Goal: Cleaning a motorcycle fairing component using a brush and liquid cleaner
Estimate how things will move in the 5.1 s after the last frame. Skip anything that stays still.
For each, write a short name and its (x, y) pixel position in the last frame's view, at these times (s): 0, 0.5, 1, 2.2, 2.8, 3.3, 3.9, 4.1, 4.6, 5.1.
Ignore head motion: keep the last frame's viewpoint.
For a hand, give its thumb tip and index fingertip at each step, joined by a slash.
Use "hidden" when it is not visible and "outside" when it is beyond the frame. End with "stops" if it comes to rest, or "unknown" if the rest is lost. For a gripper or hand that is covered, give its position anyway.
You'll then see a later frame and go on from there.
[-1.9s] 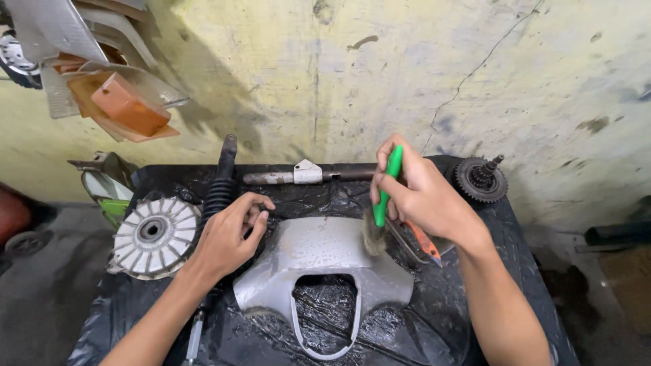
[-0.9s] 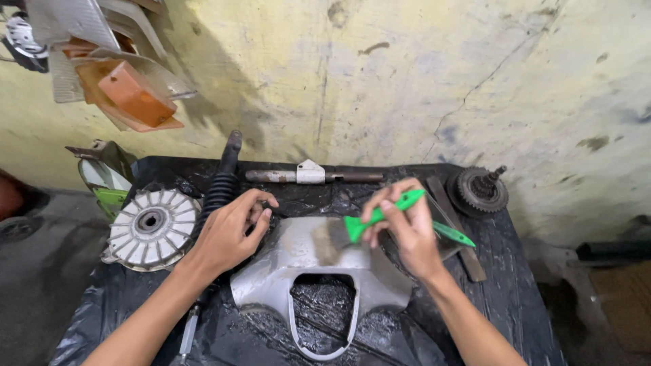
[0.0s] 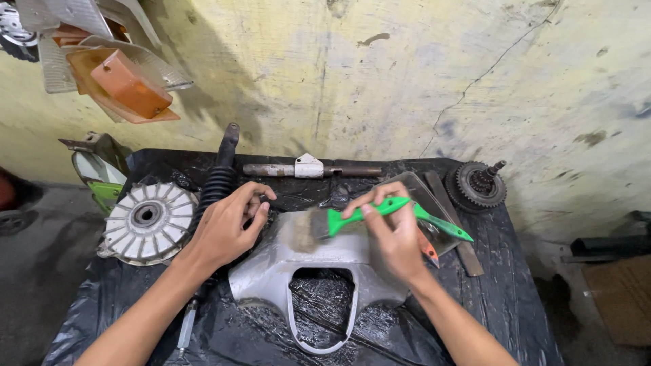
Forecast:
green-handled paintbrush: (346, 219) (330, 228) (318, 234) (366, 211) (369, 208) (381, 207) (352, 210) (355, 214) (365, 212) (347, 217)
right hand: (361, 207)/(373, 205) (343, 218)/(357, 216) (330, 229)/(345, 225) (383, 193)/(393, 195) (387, 193)/(397, 192) (399, 191)/(411, 188) (369, 201)/(379, 198) (375, 202)/(384, 199) (384, 196)/(393, 195) (368, 208)/(376, 203)

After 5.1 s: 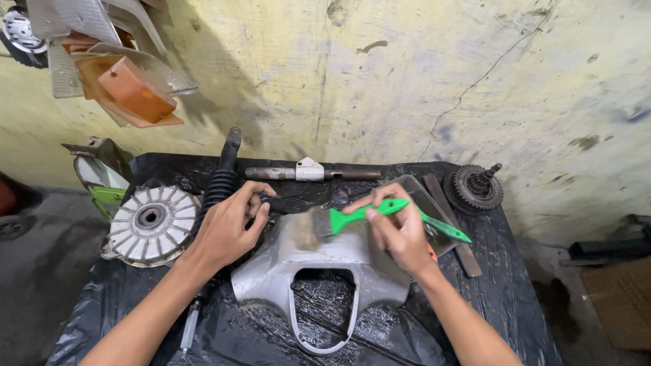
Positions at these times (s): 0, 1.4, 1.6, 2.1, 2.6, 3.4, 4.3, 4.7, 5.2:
green-handled paintbrush: (348, 218) (373, 211) (328, 219) (341, 222) (366, 218) (327, 217) (311, 222) (316, 227) (348, 232)
right hand: (368, 209)/(376, 204) (391, 197)/(400, 195) (341, 220)/(356, 214) (358, 215)/(370, 212) (383, 203)/(392, 204) (335, 222)/(349, 213) (320, 217)/(331, 216) (330, 216)/(340, 215) (367, 202)/(371, 201)

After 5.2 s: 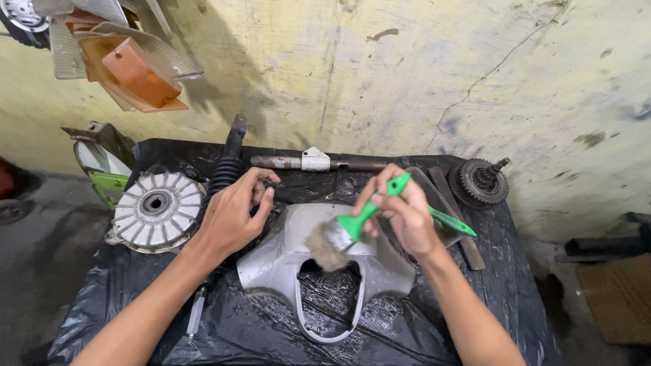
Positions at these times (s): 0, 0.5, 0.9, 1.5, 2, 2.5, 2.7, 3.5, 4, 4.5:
green-handled paintbrush: (356, 223) (385, 203) (390, 209) (376, 192) (360, 199) (351, 202) (383, 222) (279, 286) (275, 287) (264, 259)
right hand: (376, 194)/(380, 192) (403, 176)/(408, 174) (405, 181)/(411, 178) (396, 176)/(402, 172) (378, 183)/(385, 180) (371, 188)/(376, 181) (397, 189)/(403, 184) (275, 272)/(278, 271) (264, 278)/(268, 275) (261, 249)/(269, 241)

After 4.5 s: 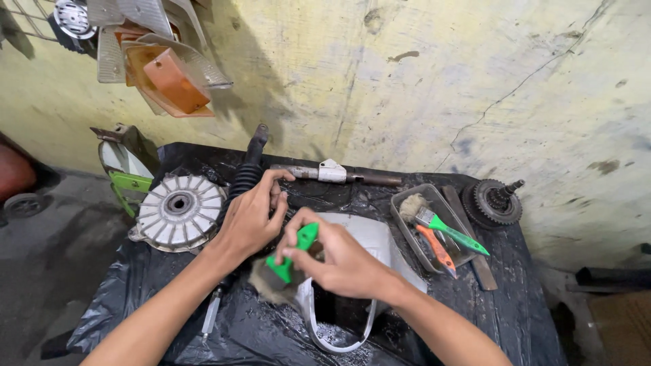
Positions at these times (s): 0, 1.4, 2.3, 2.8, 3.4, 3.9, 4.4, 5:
green-handled paintbrush: (285, 262) (319, 203) (338, 204) (340, 217) (314, 231) (302, 249) (295, 283) (298, 293)
right hand: (282, 252)/(290, 245) (326, 199)/(329, 192) (347, 191)/(353, 184) (352, 202)/(355, 195) (327, 221)/(330, 212) (312, 239)/(315, 231) (315, 279)/(308, 279) (313, 294)/(306, 289)

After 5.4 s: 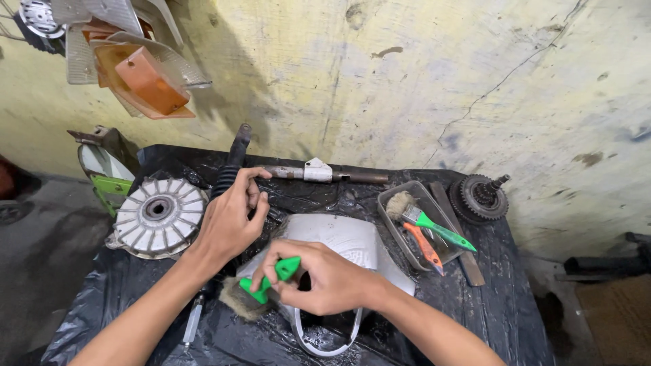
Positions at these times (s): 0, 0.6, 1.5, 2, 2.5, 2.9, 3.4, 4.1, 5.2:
green-handled paintbrush: (260, 288) (301, 239) (351, 212) (381, 207) (382, 205) (378, 203) (395, 212) (376, 208) (350, 238)
right hand: (281, 288)/(278, 284) (303, 237)/(309, 228) (364, 196)/(368, 189) (386, 192)/(389, 183) (389, 187)/(388, 172) (385, 182)/(383, 174) (387, 188)/(386, 187) (373, 182)/(375, 179) (332, 201)/(340, 201)

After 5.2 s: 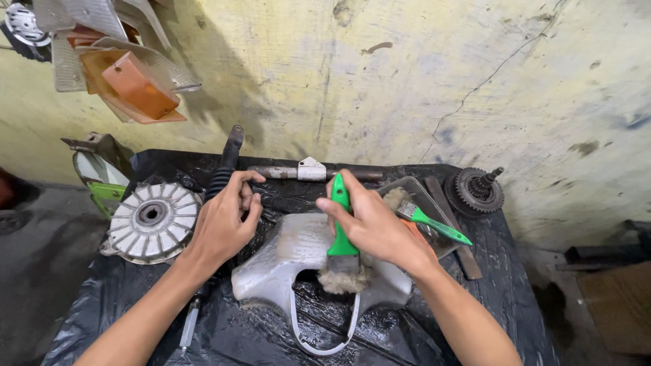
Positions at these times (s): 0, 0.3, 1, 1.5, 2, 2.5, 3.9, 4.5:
green-handled paintbrush: (343, 236) (339, 219) (359, 204) (327, 220) (321, 207) (324, 203) (298, 256) (310, 249)
right hand: (324, 200)/(332, 199) (334, 177)/(336, 175) (357, 179)/(362, 165) (330, 192)/(340, 175) (324, 187)/(339, 177) (332, 186)/(342, 178) (297, 244)/(305, 235) (307, 234)/(314, 223)

